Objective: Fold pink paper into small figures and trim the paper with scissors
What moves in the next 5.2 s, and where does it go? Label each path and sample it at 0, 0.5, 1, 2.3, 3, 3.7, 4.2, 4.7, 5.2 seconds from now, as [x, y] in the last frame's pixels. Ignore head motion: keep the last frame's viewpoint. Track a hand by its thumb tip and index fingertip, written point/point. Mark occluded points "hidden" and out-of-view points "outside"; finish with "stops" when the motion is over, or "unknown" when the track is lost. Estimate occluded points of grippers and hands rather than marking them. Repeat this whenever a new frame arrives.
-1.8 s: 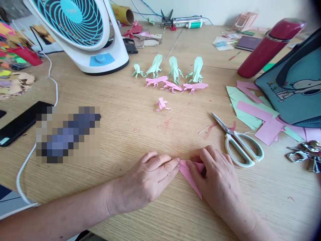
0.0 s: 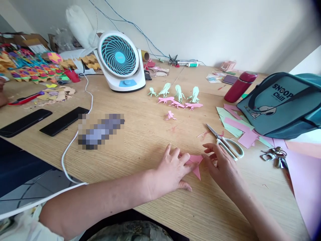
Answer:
folded pink paper triangle: [195, 164] [194, 163] [190, 163] [196, 154] [199, 159] [200, 164] [200, 167] [196, 160] [193, 160]
left hand: [193, 192]/[196, 162] [187, 160]/[185, 160] [189, 155]/[190, 149] [200, 157]/[196, 157] [200, 162]/[188, 164] [195, 165]/[186, 166] [202, 164]/[189, 167] [199, 157]/[190, 161] [199, 156]/[191, 159]
right hand: [204, 154]/[203, 148] [202, 162]/[205, 167] [199, 160]/[201, 164] [201, 156]/[198, 157] [197, 159]/[198, 161] [201, 156]/[201, 159] [201, 156]/[202, 160] [201, 157]/[199, 159] [195, 161]/[198, 164]

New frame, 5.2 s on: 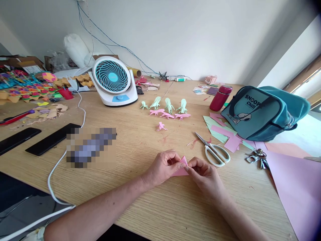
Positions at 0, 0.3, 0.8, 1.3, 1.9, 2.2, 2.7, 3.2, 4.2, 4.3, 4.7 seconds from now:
folded pink paper triangle: [182, 168] [182, 167] [182, 167] [183, 168] [185, 170] [188, 175] [181, 167] [176, 174] [188, 164] stops
left hand: [187, 164]/[181, 167] [187, 164]/[184, 166] [187, 164]/[181, 167] [188, 165]/[180, 169] [191, 169]/[182, 174] [193, 173]/[184, 177] [187, 164]/[181, 166] [183, 161]/[180, 167] [183, 161]/[179, 165] stops
right hand: [183, 169]/[187, 172] [185, 168]/[187, 171] [186, 166]/[187, 172] [185, 168]/[188, 170] [187, 166]/[188, 170] [191, 165]/[192, 169] [183, 167]/[185, 173] [180, 171]/[185, 179] [189, 161]/[189, 166] [188, 162]/[190, 168] [188, 162]/[191, 171]

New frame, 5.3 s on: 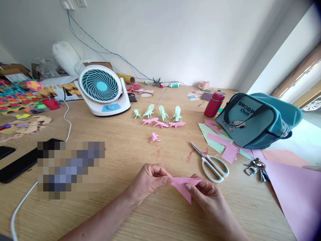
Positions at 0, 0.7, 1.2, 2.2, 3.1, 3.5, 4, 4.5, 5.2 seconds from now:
folded pink paper triangle: [184, 185] [180, 189] [179, 189] [174, 191] [174, 189] [173, 187] [175, 181] [174, 183] [173, 194]
left hand: [176, 181]/[171, 184] [181, 187]/[174, 191] [179, 185]/[172, 190] [175, 176]/[166, 184] [171, 167]/[168, 179] [167, 164]/[163, 176] [166, 164]/[169, 178] [168, 172]/[162, 168] [168, 177]/[161, 186]
right hand: [186, 185]/[189, 196] [177, 190]/[184, 199] [179, 188]/[185, 199] [177, 190]/[189, 200] [185, 185]/[193, 203] [183, 187]/[191, 203] [185, 183]/[193, 200] [186, 184]/[194, 200] [197, 180]/[194, 175]

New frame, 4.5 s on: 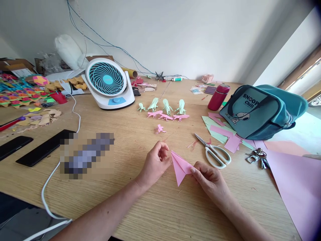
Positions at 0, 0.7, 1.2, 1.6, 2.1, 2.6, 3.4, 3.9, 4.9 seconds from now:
folded pink paper triangle: [180, 167] [179, 177] [181, 174] [183, 175] [181, 169] [174, 161] [176, 162] [178, 163] [180, 164]
left hand: [174, 157]/[169, 154] [174, 163]/[168, 170] [171, 171]/[180, 177] [181, 176]/[186, 183] [176, 173]/[186, 179] [167, 166]/[176, 171] [171, 171]/[180, 167] [171, 172]/[180, 164] [178, 189]/[178, 164]
right hand: [191, 168]/[198, 181] [201, 164]/[199, 160] [195, 172]/[190, 172] [199, 168]/[193, 170] [197, 176]/[187, 167] [200, 170]/[200, 162] [191, 180]/[185, 174] [192, 183]/[185, 173] [198, 171]/[204, 162]

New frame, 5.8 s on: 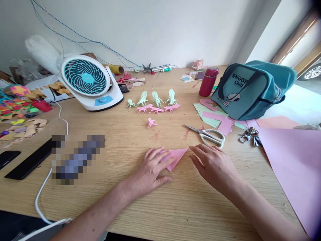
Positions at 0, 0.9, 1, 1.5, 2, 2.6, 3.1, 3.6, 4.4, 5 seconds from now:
folded pink paper triangle: [174, 157] [168, 153] [169, 153] [166, 154] [155, 146] [166, 155] [172, 169] [162, 168] [174, 167] [178, 169]
left hand: [172, 180]/[175, 159] [163, 160]/[166, 159] [166, 163]/[169, 154] [165, 161]/[168, 150] [150, 144]/[152, 146] [162, 156]/[169, 151] [169, 172]/[177, 163] [167, 170]/[168, 168] [171, 171]/[178, 164] [177, 181]/[177, 164]
right hand: [193, 154]/[191, 153] [192, 155]/[189, 154] [192, 155]/[188, 153] [182, 167]/[170, 156] [189, 158]/[182, 151] [179, 166]/[180, 171] [184, 161]/[177, 161] [181, 164]/[172, 160] [188, 156]/[180, 152] [187, 157]/[181, 155]

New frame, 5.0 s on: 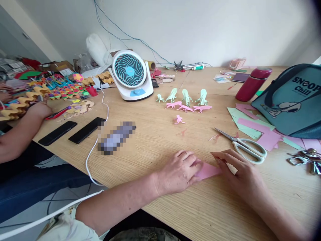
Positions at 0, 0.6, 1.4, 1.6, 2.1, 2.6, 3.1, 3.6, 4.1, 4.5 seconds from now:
folded pink paper triangle: [206, 171] [197, 167] [195, 163] [196, 163] [193, 160] [193, 158] [199, 159] [200, 163] [200, 163] [202, 166]
left hand: [203, 181]/[203, 165] [202, 189]/[203, 158] [203, 191]/[200, 159] [202, 192]/[199, 160] [202, 195]/[200, 158] [201, 197]/[201, 160] [201, 193]/[202, 160] [197, 179]/[201, 161] stops
right hand: [218, 160]/[210, 157] [208, 172]/[198, 155] [207, 174]/[198, 158] [206, 175]/[198, 159] [201, 180]/[199, 159] [199, 183]/[199, 159] [215, 167]/[213, 161] [212, 165]/[216, 169] [213, 163]/[213, 164] [215, 159]/[216, 160]

